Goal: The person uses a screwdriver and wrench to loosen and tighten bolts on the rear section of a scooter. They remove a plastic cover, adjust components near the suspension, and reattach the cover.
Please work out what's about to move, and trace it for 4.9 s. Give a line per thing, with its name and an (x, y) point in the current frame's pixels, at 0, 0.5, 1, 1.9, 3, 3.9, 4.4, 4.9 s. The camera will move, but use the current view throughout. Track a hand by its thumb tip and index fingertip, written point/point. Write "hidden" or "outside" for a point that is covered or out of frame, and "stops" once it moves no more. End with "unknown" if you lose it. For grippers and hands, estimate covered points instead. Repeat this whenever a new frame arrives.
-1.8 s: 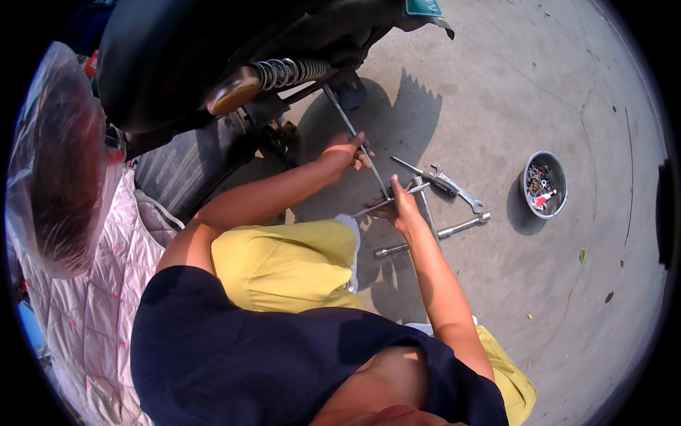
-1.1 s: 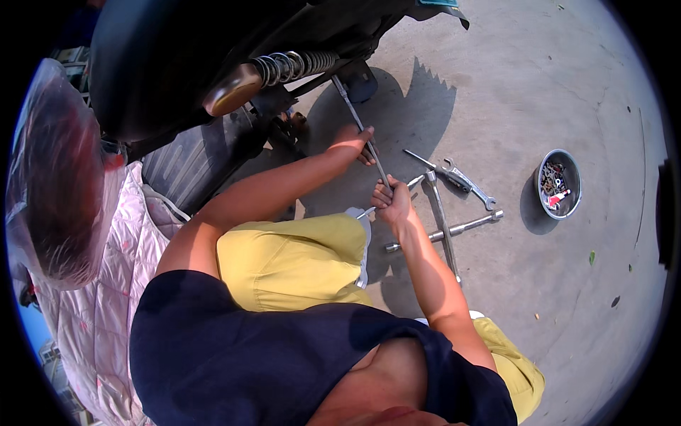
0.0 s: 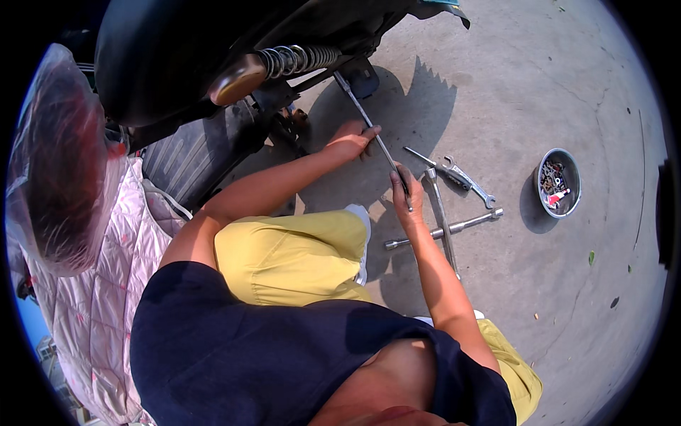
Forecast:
T-handle socket wrench: (379, 141) (376, 145) (387, 131) (495, 146) (507, 154) stops
black plastic swingarm cover: hidden hidden hidden (290, 268) (386, 232) (342, 194) (330, 197) (298, 193)
left hand: (379, 138)/(373, 142) (406, 206)/(417, 196) (449, 198)/(470, 180) (241, 182)/(238, 171) (392, 189)/(399, 180) (352, 182)/(364, 184) (312, 152)/(336, 152) (289, 138)/(311, 137)
right hand: (394, 174)/(397, 162) (386, 185)/(392, 167) (423, 175)/(415, 161) (498, 174)/(485, 171) (418, 174)/(408, 186) (406, 186)/(397, 179) (412, 174)/(404, 164) (400, 178)/(391, 156)

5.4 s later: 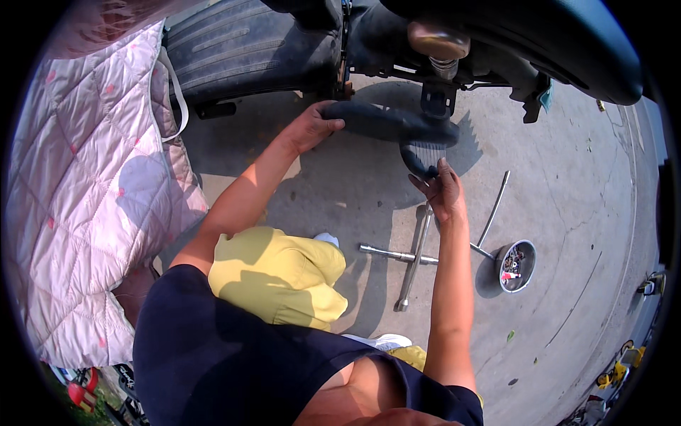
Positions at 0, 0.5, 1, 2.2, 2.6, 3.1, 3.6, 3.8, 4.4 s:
black plastic swingarm cover: (402, 128) (417, 99) (429, 103) (430, 89) (431, 91) (427, 92) (437, 95) stops
left hand: (343, 123)/(352, 107) (350, 71)/(357, 74) (359, 73)/(362, 74) (365, 68)/(368, 69) (361, 69)/(369, 70) (329, 70)/(349, 80) (361, 69)/(365, 71) (362, 69)/(365, 70) (368, 67)/(368, 63)
right hand: (444, 159)/(432, 156) (432, 134)/(433, 133) (431, 145)/(432, 142) (435, 125)/(437, 125) stops

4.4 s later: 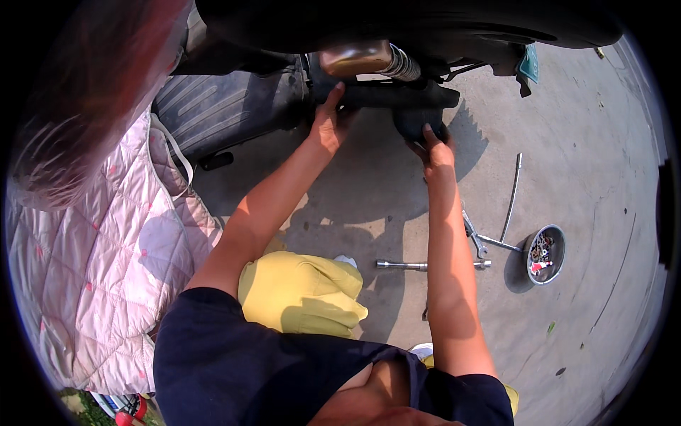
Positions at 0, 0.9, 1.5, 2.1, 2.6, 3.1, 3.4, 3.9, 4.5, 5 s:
black plastic swingarm cover: (402, 99) (398, 97) (399, 109) (398, 116) (412, 126) (411, 129) (413, 131) (406, 119) (394, 111) (397, 108)
left hand: (340, 88)/(343, 82) (328, 82)/(342, 79) (330, 100)/(337, 94) (330, 111)/(329, 99) (335, 101)/(337, 95) (330, 101)/(332, 95) (327, 101)/(330, 96) (327, 97)/(332, 96) (323, 92)/(324, 89) (325, 95)/(329, 94)
right hand: (426, 125)/(432, 122) (423, 113)/(428, 114) (416, 122)/(423, 105) (419, 127)/(420, 120) (414, 122)/(423, 110) (415, 129)/(427, 114) (416, 132)/(428, 117) (415, 127)/(425, 118) (412, 121)/(421, 115) (415, 120)/(426, 112)

